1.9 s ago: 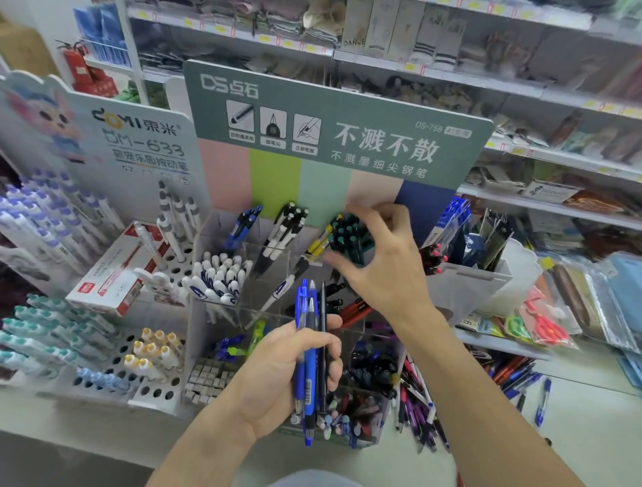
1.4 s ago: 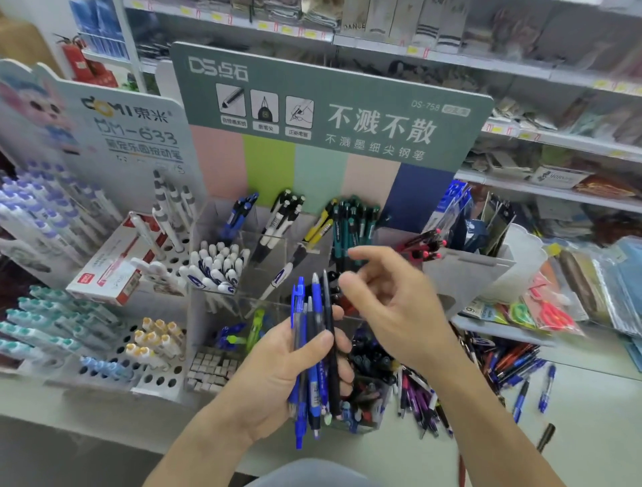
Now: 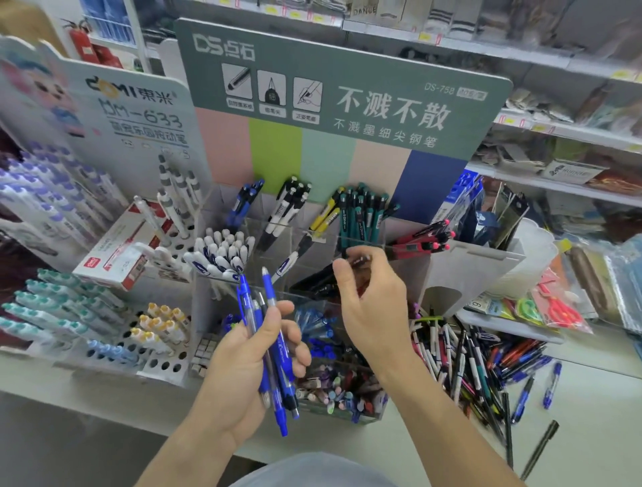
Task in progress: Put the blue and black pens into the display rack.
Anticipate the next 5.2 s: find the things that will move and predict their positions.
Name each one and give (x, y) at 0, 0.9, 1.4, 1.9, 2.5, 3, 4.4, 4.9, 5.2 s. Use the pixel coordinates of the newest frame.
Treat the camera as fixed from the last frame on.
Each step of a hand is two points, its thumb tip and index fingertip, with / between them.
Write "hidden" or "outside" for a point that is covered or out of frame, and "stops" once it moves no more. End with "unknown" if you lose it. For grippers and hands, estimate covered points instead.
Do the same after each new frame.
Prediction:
bunch of blue pens: (267, 346) (273, 349) (269, 336) (327, 314) (301, 356) (303, 320) (198, 314) (226, 314) (229, 311)
black pen: (329, 273) (315, 277) hidden hidden hidden hidden hidden hidden hidden
blue pen with black grip: hidden hidden hidden (252, 356) (244, 371) (238, 385) (216, 333) (246, 180) (228, 198)
left hand: (279, 309)/(296, 305) (281, 317)/(297, 306) (260, 300)/(279, 304) (252, 302)/(280, 331) (312, 344)/(321, 334) (256, 332)/(275, 356) (202, 333)/(209, 330) (241, 315)/(229, 298) (231, 324)/(223, 302)
right hand: (340, 260)/(347, 254) (333, 342)/(333, 347) (298, 382)/(306, 376) (379, 326)/(376, 314) (323, 318)/(327, 317) (326, 291)/(326, 289) (246, 339)/(242, 329) (258, 177)/(275, 161) (239, 186)/(241, 174)

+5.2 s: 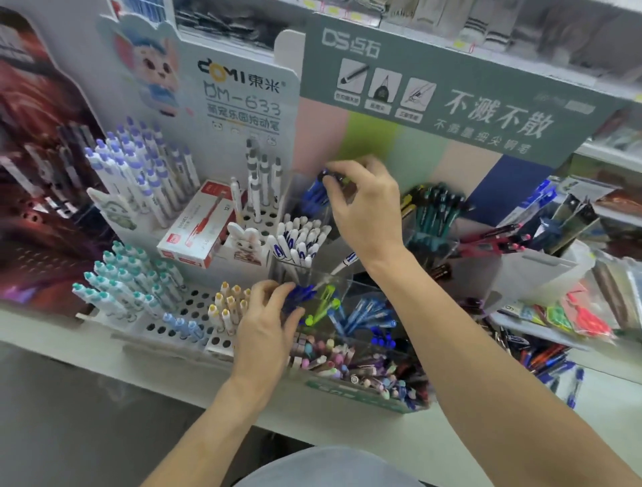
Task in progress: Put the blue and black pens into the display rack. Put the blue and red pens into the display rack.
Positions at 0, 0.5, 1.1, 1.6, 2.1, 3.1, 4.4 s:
blue pen with black grip: (317, 188) (299, 173) (299, 173) hidden hidden hidden hidden
bunch of blue, black and red pens: (547, 362) (547, 362) (547, 362) (547, 362) (547, 362) (553, 358) (552, 392)
black capped pen: (569, 437) (569, 437) (569, 437) (593, 434) (558, 425) (597, 384) (636, 392)
slim black pen: (533, 426) (533, 426) (533, 426) (533, 426) (542, 414) (573, 384) hidden
left hand: (298, 309)/(291, 287) (316, 296)/(297, 284) (394, 322)/(399, 330) (511, 415)/(497, 402) (504, 434)/(508, 435) (558, 376)/(539, 347) (590, 420)/(559, 394)
right hand: (330, 177)/(331, 166) (314, 187)/(323, 160) (453, 321)/(447, 328) (525, 432)/(576, 427) (537, 436)/(535, 421) (571, 377)/(575, 381) (576, 403)/(565, 401)

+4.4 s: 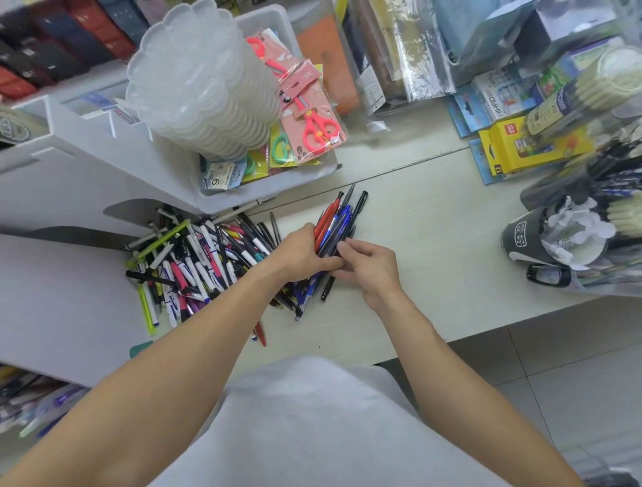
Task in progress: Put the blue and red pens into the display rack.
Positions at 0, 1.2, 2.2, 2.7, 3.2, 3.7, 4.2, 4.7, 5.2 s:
bunch of blue, black and red pens: (326, 241) (310, 256) (299, 311) (293, 312) (292, 308) (260, 327) (150, 372) outside outside
pair of clear blue pens: hidden hidden hidden hidden (295, 272) (283, 256) (175, 274) outside outside
left hand: (347, 262)/(323, 244) (331, 266)/(333, 261) (324, 341)/(328, 321) (318, 323)/(322, 321) (315, 319)/(305, 309) (280, 331)/(275, 334) (160, 376)/(155, 377) outside outside
right hand: (339, 246)/(340, 244) (313, 242)/(320, 203) (273, 279)/(281, 249) (270, 269)/(269, 263) (279, 268)/(281, 250) (299, 219)/(302, 208) (216, 250)/(223, 232) outside outside

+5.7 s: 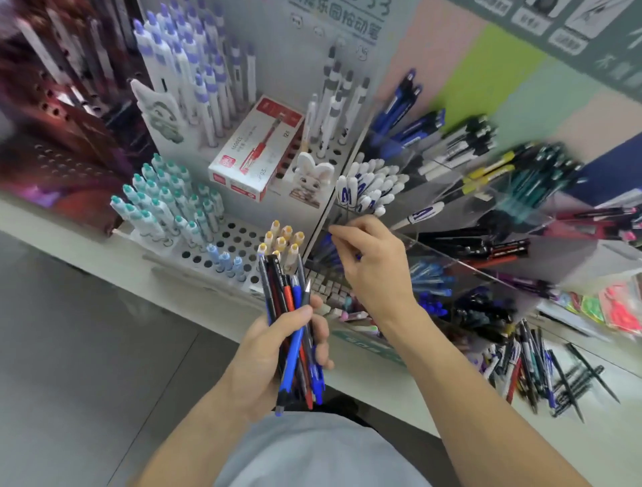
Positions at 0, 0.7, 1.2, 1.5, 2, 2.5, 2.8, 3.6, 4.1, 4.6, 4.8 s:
bunch of blue, black and red pens: (291, 331) (293, 317) (309, 325) (303, 317) (300, 312) (306, 313) (333, 313) (391, 348) (426, 370) (429, 372) (427, 381)
pair of clear blue pens: (329, 244) (353, 251) hidden hidden hidden hidden hidden hidden hidden hidden hidden
clear blue pen: hidden (321, 330) (393, 261) (371, 252) (339, 246) (346, 243) hidden hidden hidden hidden hidden
left hand: (318, 314)/(327, 308) (329, 305)/(328, 294) (339, 312)/(326, 306) (329, 300)/(321, 285) (330, 297)/(325, 294) (322, 283)/(336, 295) (346, 289)/(353, 277) (425, 333)/(418, 327) (455, 362)/(455, 369) (452, 350)/(461, 353) (450, 363)/(453, 365)
right hand: (339, 237)/(335, 229) (332, 356)/(336, 341) (430, 266)/(431, 260) (384, 249)/(378, 237) (351, 269)/(351, 239) (365, 253)/(364, 237) (342, 342)/(361, 306) (435, 324)/(439, 309) (469, 292)/(465, 293) (450, 314)/(457, 314) (430, 322)/(427, 302)

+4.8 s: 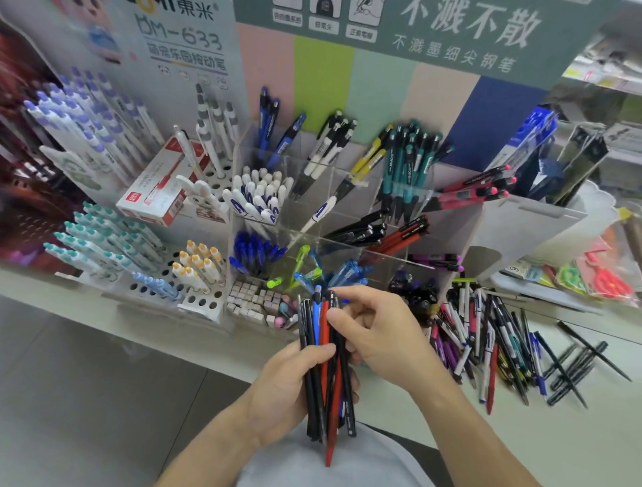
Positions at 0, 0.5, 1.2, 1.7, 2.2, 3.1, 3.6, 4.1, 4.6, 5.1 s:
bunch of blue, black and red pens: (325, 370) (319, 368) (312, 381) (306, 371) (290, 364) (289, 345) (272, 319) (294, 311) (310, 306) (311, 313)
bunch of black pens: hidden hidden (309, 396) (312, 396) (356, 324) (320, 342) (368, 276) (356, 220) (347, 221) (348, 225)
left hand: (338, 347)/(355, 350) (329, 344)/(349, 346) (321, 333)/(345, 344) (315, 341)/(338, 337) (305, 335)/(319, 337) (333, 327)/(328, 336) (309, 302)/(315, 300) (323, 285)/(322, 302) (332, 273)/(339, 287) (328, 285)/(335, 289)
right hand: (329, 311)/(327, 292) (341, 312)/(345, 322) (317, 324)/(314, 310) (324, 334)/(336, 333) (404, 290)/(401, 292) (325, 308)/(327, 283) (380, 242)/(376, 251) (362, 218)/(381, 194) (361, 213)/(364, 201) (370, 206)/(373, 201)

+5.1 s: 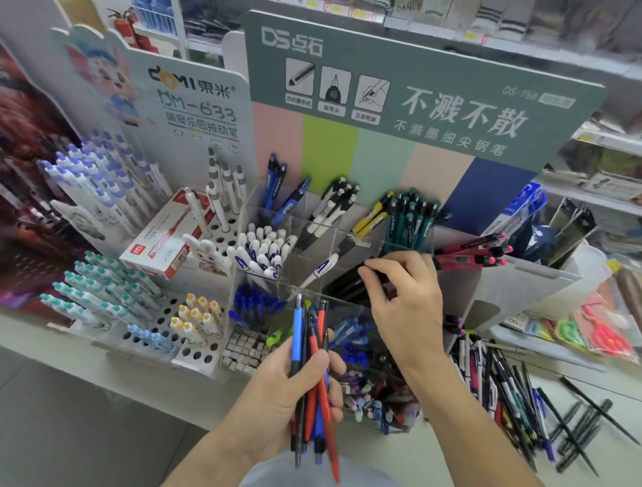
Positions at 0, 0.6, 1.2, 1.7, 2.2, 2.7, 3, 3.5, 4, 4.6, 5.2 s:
bunch of blue, black and red pens: (312, 380) (309, 388) (303, 391) (317, 390) (321, 385) (317, 387) (321, 401) (307, 405) (270, 349) (253, 337) (257, 350)
pair of red pens: (321, 387) (325, 395) (352, 373) (420, 293) (403, 298) stops
black click pen: hidden hidden hidden hidden hidden (320, 395) (324, 390) (357, 336) (297, 336) (291, 335) (453, 290)
red click pen: hidden hidden (295, 398) (311, 405) (317, 399) (303, 394) (309, 407) (299, 406) (273, 355) (292, 354) (446, 295)
left hand: (331, 351)/(337, 351) (335, 372)/(342, 360) (326, 370)/(335, 360) (332, 370)/(350, 368) (328, 360)/(347, 350) (329, 371)/(340, 360) (344, 390)/(350, 378) (335, 395)/(342, 398) (285, 327)/(289, 311) (255, 316)/(274, 317) (243, 316)/(260, 317)
right hand: (371, 266)/(374, 261) (342, 332)/(341, 320) (385, 338)/(387, 327) (447, 289)/(455, 278) (345, 375)/(351, 365) (325, 403)/(329, 335) (334, 357)/(335, 336) (382, 303)/(386, 303) (330, 380)/(333, 371) (324, 376)/(333, 358) (496, 310)/(502, 288)

